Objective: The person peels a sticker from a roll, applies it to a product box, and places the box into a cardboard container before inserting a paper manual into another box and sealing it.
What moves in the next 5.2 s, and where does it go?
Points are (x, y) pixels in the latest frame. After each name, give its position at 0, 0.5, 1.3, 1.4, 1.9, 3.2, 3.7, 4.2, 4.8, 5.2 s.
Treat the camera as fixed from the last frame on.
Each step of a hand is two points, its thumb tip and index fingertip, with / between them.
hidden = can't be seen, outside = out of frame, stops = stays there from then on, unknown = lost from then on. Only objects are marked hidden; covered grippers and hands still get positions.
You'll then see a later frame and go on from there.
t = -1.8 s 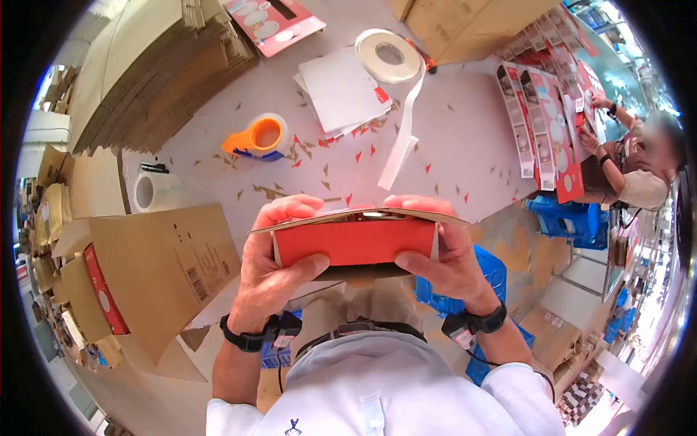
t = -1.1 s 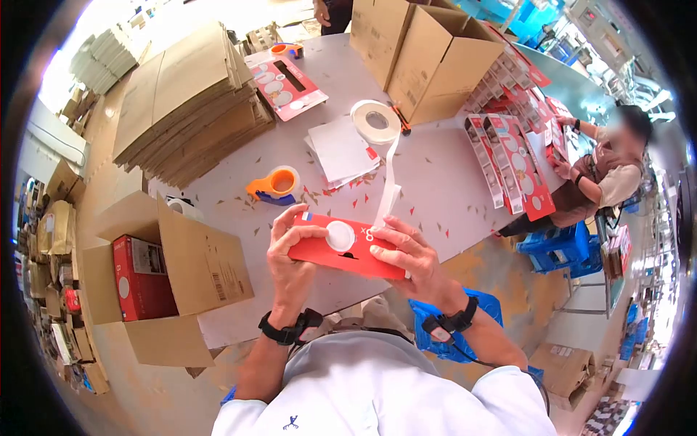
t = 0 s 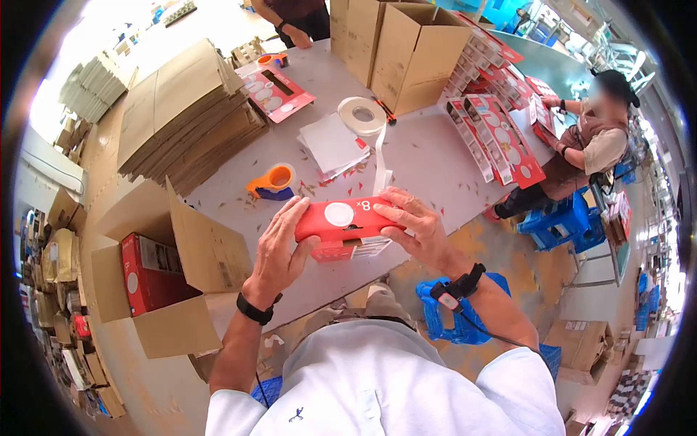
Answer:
red Xanlite product box: (348, 227) (349, 229) (343, 229) (341, 230) (361, 218) (363, 215) (368, 213) (363, 212) (369, 215) (363, 219)
left hand: (316, 237)/(311, 205) (320, 244)/(316, 215) (322, 241)/(300, 204) (322, 242)/(305, 207) (341, 232)/(343, 196) (350, 225)/(346, 188) (351, 222)/(348, 194) (348, 225)/(349, 198) (362, 231)/(354, 210) (347, 232)/(335, 208)
right hand: (382, 234)/(377, 208) (387, 242)/(376, 210) (385, 238)/(377, 214) (387, 239)/(376, 219) (392, 224)/(387, 211) (368, 223)/(380, 220) (372, 230)/(368, 221) (375, 226)/(366, 215) (380, 230)/(370, 190) (354, 242)/(333, 208)

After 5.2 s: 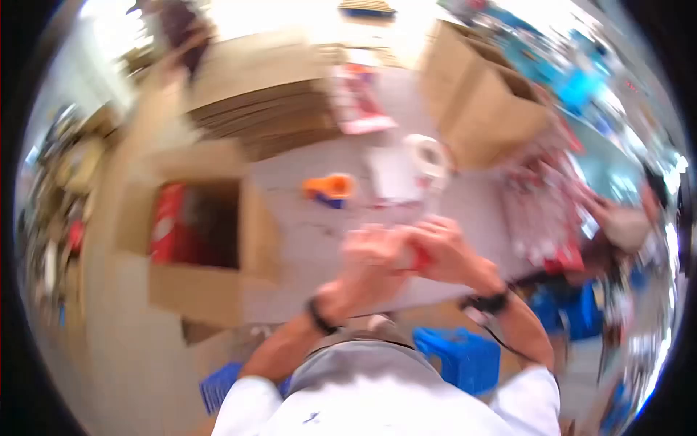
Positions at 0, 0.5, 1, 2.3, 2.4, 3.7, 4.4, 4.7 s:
red Xanlite product box: (412, 255) (326, 243) (316, 252) stops
white sticker roll strip: (448, 209) (448, 209) (445, 204) (450, 209) (449, 210) (443, 196) (454, 193) (451, 193)
left hand: (405, 263)/(404, 239) (329, 244)/(318, 208) (416, 252)/(412, 239) (423, 267)/(425, 268) (423, 264)/(424, 266) (430, 252)/(428, 252) (437, 245)/(437, 246) (436, 238)/(436, 239)
right hand: (408, 274)/(403, 239) (443, 247)/(443, 241) (425, 231)/(425, 238) (431, 248)/(431, 254) (430, 247)/(430, 252) (440, 246)/(441, 243) (446, 235)/(445, 235) (466, 220)/(466, 222)

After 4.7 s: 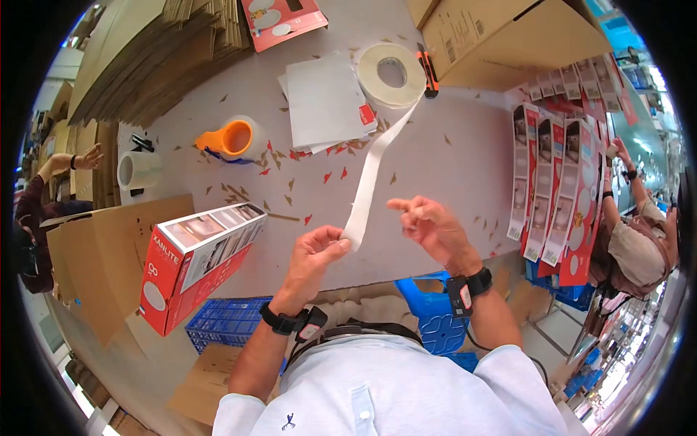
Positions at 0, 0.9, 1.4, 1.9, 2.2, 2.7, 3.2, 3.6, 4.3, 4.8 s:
red Xanlite product box: (198, 262) (198, 262) (198, 262) (198, 262) (198, 262) (198, 262) (198, 262) (198, 262) (202, 246) (205, 253)
white sticker roll strip: (368, 180) (388, 179) (376, 182) (390, 181) (392, 184) (371, 187) stops
small clear sticker: hidden hidden hidden hidden hidden (372, 256) (342, 316) (295, 313) (217, 318) (201, 309)
left hand: (347, 243)/(350, 240) (370, 243)/(364, 224) (363, 239)/(343, 207) (362, 239)/(362, 233) (355, 233)/(361, 237) (319, 265)/(343, 279) (306, 306)/(316, 310) (289, 320)/(295, 316) (177, 310)/(155, 300) (193, 325)/(167, 317)
right hand: (412, 209)/(411, 213) (384, 216)/(381, 219) (396, 231)/(393, 233) (375, 217)/(373, 219) (373, 222)/(371, 223) (376, 258)/(374, 258) (352, 311)/(346, 318) (299, 317)/(302, 311) (225, 321)/(225, 316) (208, 312)/(207, 309)

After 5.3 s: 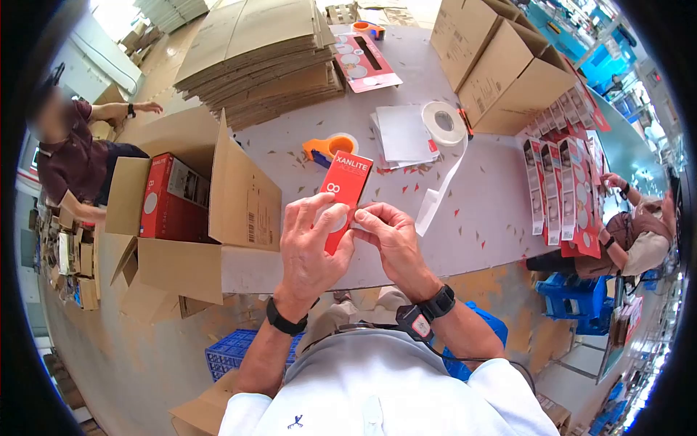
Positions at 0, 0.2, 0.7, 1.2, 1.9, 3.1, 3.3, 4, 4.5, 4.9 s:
red Xanlite product box: (342, 201) (342, 201) (344, 198) (350, 210) (201, 39) (168, 207) (178, 188) stops
red Xanlite product box: (579, 194) (579, 194) (579, 194) (579, 194) (579, 194) (579, 194) (579, 194) (584, 200) (594, 193) (448, 182)
left hand: (345, 233)/(345, 209) (345, 231)/(346, 211) (346, 232)/(342, 220) (348, 240)/(339, 226) (165, 424)/(137, 424) (212, 279)/(203, 258) (248, 337)/(250, 321) (456, 278)/(462, 272) (447, 285)/(452, 277) (355, 294)/(361, 285)
right hand: (361, 212)/(357, 212) (361, 211)/(357, 214) (375, 216)/(391, 206) (363, 215)/(320, 186) outside (154, 200)/(138, 188) (195, 202)/(203, 178) (589, 241)/(581, 237) (614, 217)/(614, 209) (500, 254)/(497, 236)

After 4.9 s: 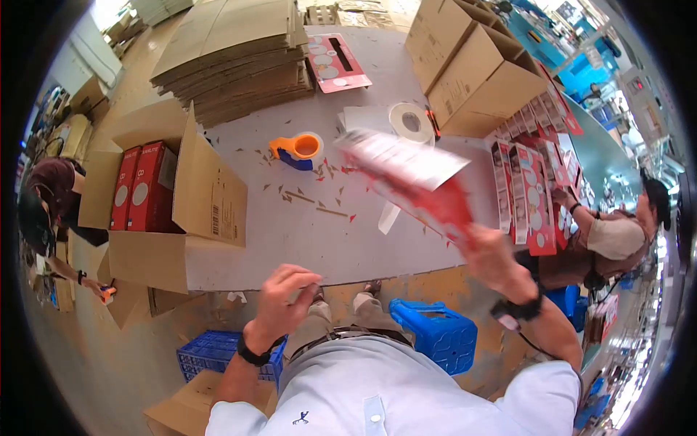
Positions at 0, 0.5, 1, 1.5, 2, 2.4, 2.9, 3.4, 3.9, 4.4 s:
red Xanlite product box: (408, 180) (350, 236) (360, 226) (357, 223) (345, 225) (343, 227) (345, 220) (348, 222) (341, 234) (340, 234)
white paper manual: (366, 120) (366, 120) (366, 120) (366, 120) (366, 120) (371, 129) (359, 176) (380, 258) (439, 232) (419, 228)
left hand: (313, 288)/(318, 279) (321, 278)/(335, 251) (333, 273)/(342, 240) (339, 274)/(343, 240) (342, 273)/(344, 239) (345, 272)/(344, 236) (357, 218)/(356, 222) (364, 277)/(362, 277) (309, 250)/(282, 228) (313, 253)/(285, 229)
right hand: (461, 250)/(456, 232) (418, 253)/(415, 248) (405, 244)/(406, 240) (394, 232)/(392, 235) (385, 171)/(397, 153) (350, 158)/(359, 152) (382, 212)/(381, 209) (399, 282)/(394, 281) (454, 253)/(449, 249) (441, 241)/(436, 237)

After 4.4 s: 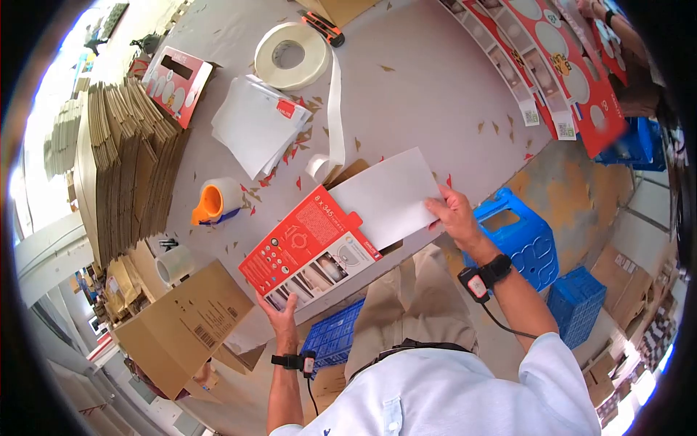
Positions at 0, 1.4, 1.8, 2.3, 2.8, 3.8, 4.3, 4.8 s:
red Xanlite product box: (310, 249) (305, 250) (291, 271) (248, 317) (264, 307) (260, 303) (256, 317) (266, 324)
left hand: (293, 295)/(259, 286) (289, 297)/(260, 288) (282, 316)/(258, 301) (217, 367)/(192, 347) (203, 338)/(182, 334) (189, 332)/(184, 335) (244, 364)/(201, 346) (245, 370)/(220, 357)
right hand: (428, 198)/(420, 191) (356, 233)/(350, 232) (301, 279)/(308, 275) (270, 369)/(264, 360) (272, 391)/(250, 384) (252, 326)/(249, 333) (295, 368)/(249, 360) (309, 373)/(273, 377)

